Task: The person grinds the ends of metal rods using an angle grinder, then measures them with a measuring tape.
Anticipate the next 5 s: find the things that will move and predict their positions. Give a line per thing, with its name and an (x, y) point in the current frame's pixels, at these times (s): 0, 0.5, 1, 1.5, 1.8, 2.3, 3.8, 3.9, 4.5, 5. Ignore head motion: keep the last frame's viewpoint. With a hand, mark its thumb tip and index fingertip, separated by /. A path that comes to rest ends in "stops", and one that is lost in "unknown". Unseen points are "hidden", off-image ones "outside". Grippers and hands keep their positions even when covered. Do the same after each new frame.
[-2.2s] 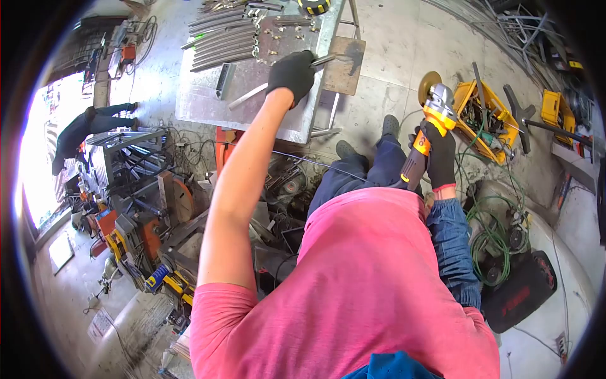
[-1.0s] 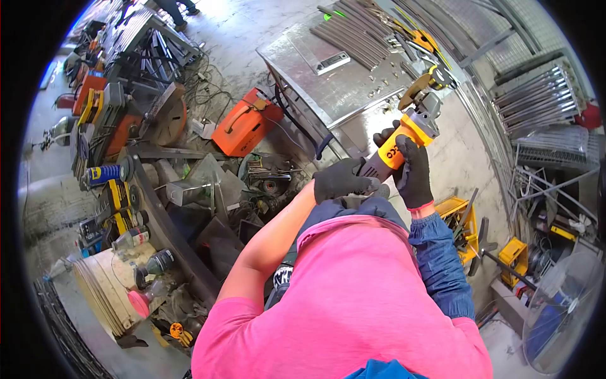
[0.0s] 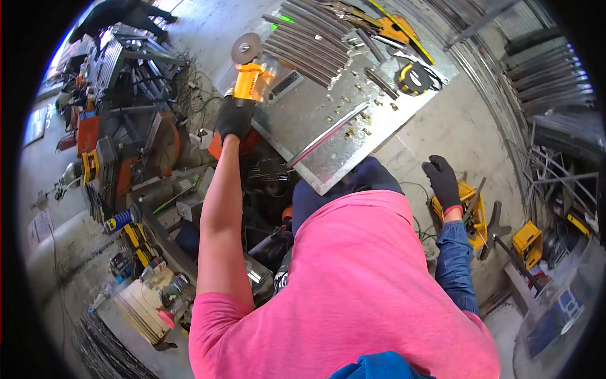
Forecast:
long steel rod: (328, 135) (328, 135) (328, 135) (328, 135) (328, 135) (337, 125) hidden hidden hidden hidden
left hand: (253, 100)/(238, 95) (250, 100)/(237, 90) (255, 99)/(245, 84) (269, 112)/(249, 99) (314, 139)/(300, 124) (321, 145)/(315, 133) (363, 194)/(362, 197) (362, 195)/(361, 196) (357, 198)/(357, 199) (357, 197)/(357, 196)
right hand: (425, 165)/(429, 160) (408, 142)/(413, 133) (400, 158)/(407, 147) (416, 93)/(421, 77) (457, 168)/(465, 158) (452, 217)/(461, 206) (370, 152)/(362, 133) (370, 152)/(363, 133) (370, 149)/(364, 133) (371, 147)/(368, 131)

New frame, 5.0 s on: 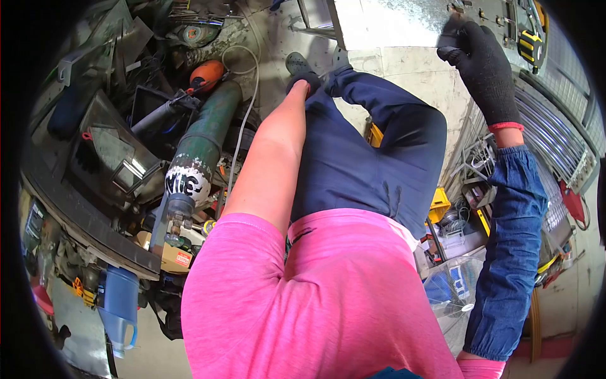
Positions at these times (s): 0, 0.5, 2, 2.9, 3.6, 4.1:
long steel rod: hidden (267, 67) outside outside outside outside
left hand: (316, 80)/(312, 79) (269, 82)/(272, 85) outside outside outside outside
right hand: (448, 46)/(461, 29) (445, 45)/(454, 23) (524, 20)/(528, 19) (510, 13)/(515, 17) (507, 8)/(512, 12) (510, 9)/(513, 9)

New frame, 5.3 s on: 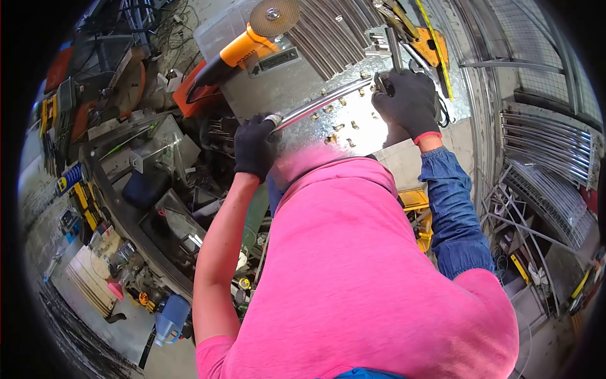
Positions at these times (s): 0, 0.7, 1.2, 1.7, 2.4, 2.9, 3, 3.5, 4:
left hand: (276, 132)/(278, 120) (283, 128)/(283, 125) (289, 129)/(289, 117) (336, 106)/(329, 94) (353, 90)/(348, 83) stops

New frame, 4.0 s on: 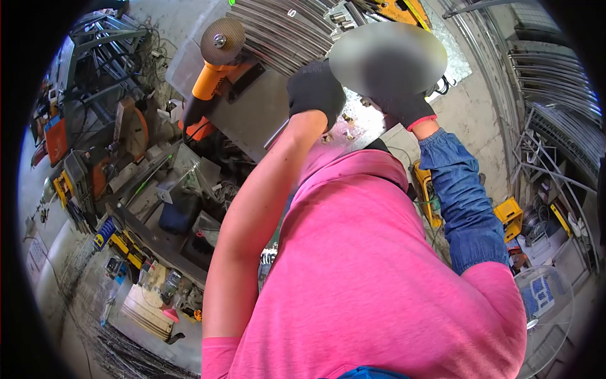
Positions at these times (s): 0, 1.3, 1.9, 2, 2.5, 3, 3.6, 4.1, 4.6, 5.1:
long steel rod: (302, 107) (294, 119) (295, 118) (295, 118) (294, 118) (302, 110) (301, 112) (303, 112) (309, 104) (311, 102)
left hand: (330, 79)/(330, 75) (268, 150)/(266, 138) (266, 147)/(265, 141) (266, 147)/(265, 141) (272, 148)/(268, 141) (274, 144)/(273, 129) (308, 114)/(300, 104) (337, 82)/(334, 79) (335, 88)/(337, 77) (339, 91)/(337, 80)
right hand: (361, 80)/(372, 68) (304, 115)/(296, 112) (279, 126)/(276, 126) (280, 126)/(276, 125) (286, 124)/(282, 124) (397, 112)/(397, 113) (392, 105)/(388, 110) (391, 101)/(389, 105) stops

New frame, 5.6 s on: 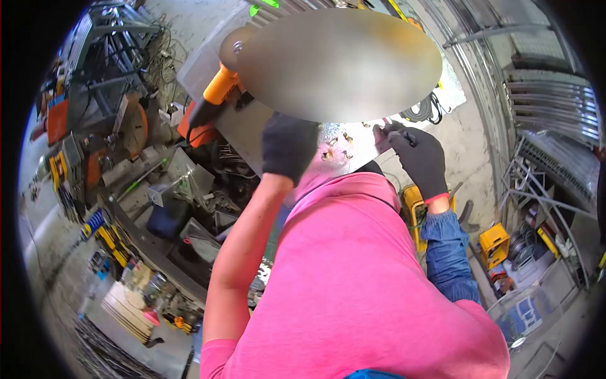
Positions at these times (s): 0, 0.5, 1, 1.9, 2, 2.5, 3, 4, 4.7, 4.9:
long steel rod: (309, 125) (303, 130) (298, 134) (324, 126) (325, 130) (331, 132) (328, 140) hidden (312, 120) (311, 121)
left hand: (315, 120)/(308, 109) (276, 158)/(269, 145) (281, 155)/(270, 140) (307, 135)/(286, 113) (306, 138)/(285, 115) (307, 133)/(284, 113) (304, 142)/(279, 120) (281, 149)/(269, 126) (273, 159)/(271, 150) (275, 157)/(272, 147)
right hand: (393, 135)/(394, 138) (368, 102)/(381, 94) (379, 87)/(394, 81) (466, 87)/(462, 84) (466, 85)/(463, 83) (464, 76)/(465, 83) (464, 81)/(466, 86) (432, 91)/(434, 79) (372, 102)/(377, 92) (374, 106)/(374, 91)

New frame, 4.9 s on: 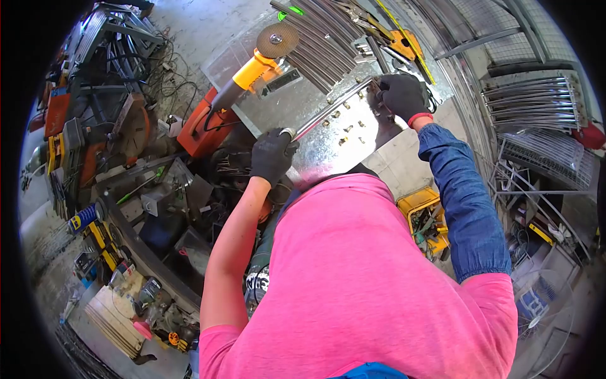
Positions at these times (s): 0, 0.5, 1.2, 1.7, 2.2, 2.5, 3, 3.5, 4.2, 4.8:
right hand: (382, 99)/(381, 87) (381, 93)/(371, 77) (380, 92)/(372, 78) (380, 92)/(372, 80) (370, 92)/(367, 76) (362, 90)/(365, 77) (407, 75)/(411, 60) (404, 118)/(398, 128) (396, 115)/(396, 126) (397, 115)/(398, 128)

